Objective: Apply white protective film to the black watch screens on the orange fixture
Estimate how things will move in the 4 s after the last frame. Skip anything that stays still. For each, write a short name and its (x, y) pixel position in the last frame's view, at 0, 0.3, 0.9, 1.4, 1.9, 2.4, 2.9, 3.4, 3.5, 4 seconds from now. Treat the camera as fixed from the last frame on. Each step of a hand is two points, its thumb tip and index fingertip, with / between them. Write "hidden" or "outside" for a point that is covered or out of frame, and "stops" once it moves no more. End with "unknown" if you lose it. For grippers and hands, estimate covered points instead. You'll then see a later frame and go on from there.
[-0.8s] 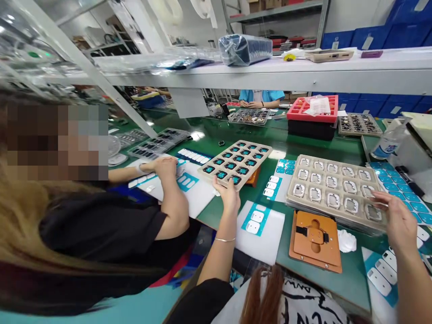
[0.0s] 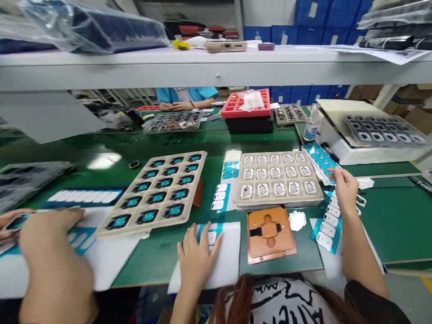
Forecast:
long blue film backing strip: (211, 236) (208, 235) (202, 240) (195, 242) (189, 247) stops
left hand: (217, 235)/(208, 224) (213, 236)/(207, 224) (209, 240)/(203, 230) (201, 242)/(195, 234) (239, 188)/(242, 184) (240, 171)/(248, 173) (242, 172)/(247, 176) (246, 186)/(237, 173) (245, 186)/(237, 174) (243, 186)/(241, 176)
right hand: (335, 167)/(328, 171) (332, 167)/(326, 172) (308, 178)/(312, 169) (314, 174)/(315, 170) (312, 172)/(311, 171) (317, 170)/(311, 164) (316, 171)/(312, 165) (330, 182)/(330, 177) (340, 189)/(343, 187) (359, 158)/(362, 157)

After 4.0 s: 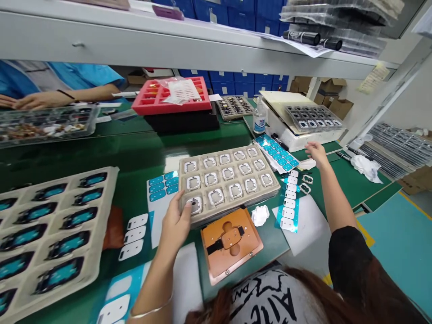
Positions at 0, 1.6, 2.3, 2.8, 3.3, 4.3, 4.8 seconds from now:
beige tray of black watch screens: (49, 239) (49, 239) (49, 239) (8, 256) (39, 249) (23, 254) (23, 254)
long blue film backing strip: (120, 299) (120, 299) (120, 299) (120, 299) (120, 299) (133, 291) (148, 293)
black watch screen: (59, 274) (59, 274) (59, 274) (54, 273) (75, 278) (59, 285) (59, 285)
black watch screen: outside outside outside outside (2, 309) outside outside
white protective film: hidden hidden hidden (110, 315) (110, 315) (138, 280) (155, 270)
left hand: (189, 200)/(184, 188) (191, 202)/(191, 186) (171, 262)/(155, 248) (47, 280)/(27, 276) (71, 284)/(39, 279) (133, 302)/(110, 301) (149, 303)/(133, 297)

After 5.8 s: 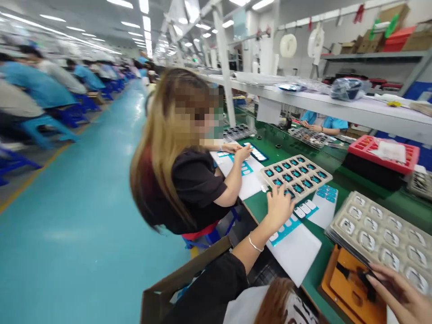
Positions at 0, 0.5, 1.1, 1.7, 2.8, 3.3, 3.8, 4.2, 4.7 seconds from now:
black watch screen: (290, 193) (297, 196) (333, 242) (361, 275) (360, 278) (359, 280) (365, 276) (370, 273) (377, 269)
left hand: (293, 201)/(291, 200) (300, 203)/(297, 201) (329, 248)/(331, 246) (351, 279)/(351, 278) (336, 257)/(337, 250) (335, 255)/(336, 250) (321, 230)/(322, 230) (325, 231)/(326, 231) (362, 306)/(370, 258)

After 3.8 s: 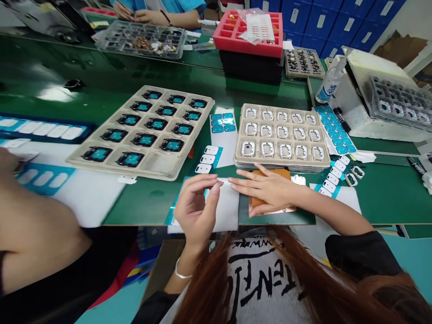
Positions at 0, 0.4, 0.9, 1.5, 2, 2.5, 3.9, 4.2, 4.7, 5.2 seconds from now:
black watch screen: (274, 187) (274, 186) (275, 184) (260, 218) (264, 229) (246, 218) (274, 243) (272, 242) (252, 225) (249, 215)
white protective film: hidden hidden (275, 187) (264, 216) (270, 227) (303, 196) hidden hidden hidden hidden
left hand: (217, 185)/(218, 184) (220, 185)/(221, 184) (273, 222)/(263, 184) (272, 243)/(250, 202) (279, 250)/(262, 213) (268, 228)/(247, 202) unknown
right hand: (248, 217)/(229, 188) (253, 203)/(238, 183) (282, 186)/(274, 178) (268, 211)/(265, 209) (264, 215)/(271, 217) (315, 193)/(317, 196) (284, 244)/(278, 230) (282, 244)/(276, 230) (259, 241)/(262, 203) (259, 228)/(250, 202)

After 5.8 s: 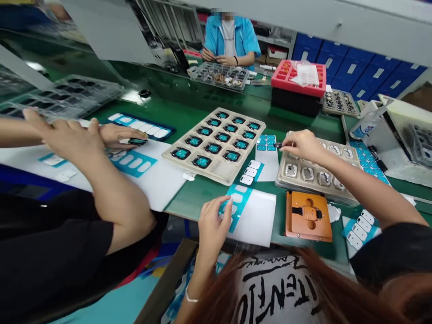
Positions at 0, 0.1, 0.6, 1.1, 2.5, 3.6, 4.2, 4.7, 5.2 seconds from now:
long blue film backing strip: (236, 205) (236, 205) (236, 205) (257, 229) (253, 211) (245, 212) (239, 215) stops
short blue strip of white films: (251, 173) (251, 173) (251, 173) (261, 198) (260, 178) stops
black watch screen: (279, 146) (277, 133) (274, 127) (274, 127) (274, 127) hidden hidden hidden hidden
black watch screen: (202, 162) (202, 162) (202, 162) (202, 162) (202, 162) (202, 162) (206, 159) (293, 199) (313, 207)
white protective film: (247, 179) (247, 179) (247, 179) (266, 196) (306, 208) hidden hidden hidden hidden
left hand: (233, 201)/(234, 198) (233, 197)/(231, 194) (241, 189)/(235, 183) (265, 209)/(261, 199) (258, 204)/(252, 185) (245, 203)/(240, 190) (215, 164)/(212, 164) (291, 213)/(287, 205) (307, 219)/(299, 205)
right hand: (282, 151)/(283, 150) (278, 135)/(279, 134) (275, 148)/(274, 149) (263, 212)/(259, 195) (315, 209)/(311, 205) (310, 212)/(307, 215) unknown

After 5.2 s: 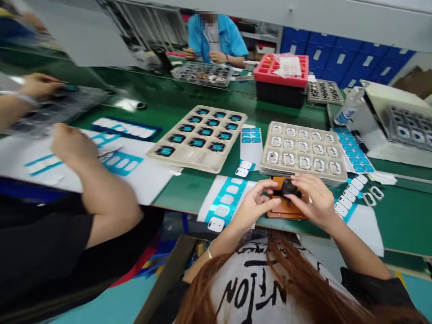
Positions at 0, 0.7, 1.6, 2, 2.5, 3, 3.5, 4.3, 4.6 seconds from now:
black watch screen: (289, 188) (292, 193) (292, 191) (289, 192) (286, 194) (283, 194) (252, 210) (249, 212) (250, 215)
left hand: (281, 198)/(277, 188) (283, 203)/(279, 189) (267, 190)/(270, 184) (244, 185)/(250, 184) (246, 186)/(251, 187) (282, 221)/(272, 184) (262, 239)/(250, 192) (260, 239)/(255, 194) (260, 243)/(254, 198)
right hand: (292, 194)/(289, 184) (292, 200)/(287, 190) (283, 199)/(278, 183) (268, 215)/(252, 192) (282, 199)/(273, 188) (284, 200)/(283, 190) (260, 202)/(260, 203) (254, 206)/(254, 205) (252, 207)/(257, 208)

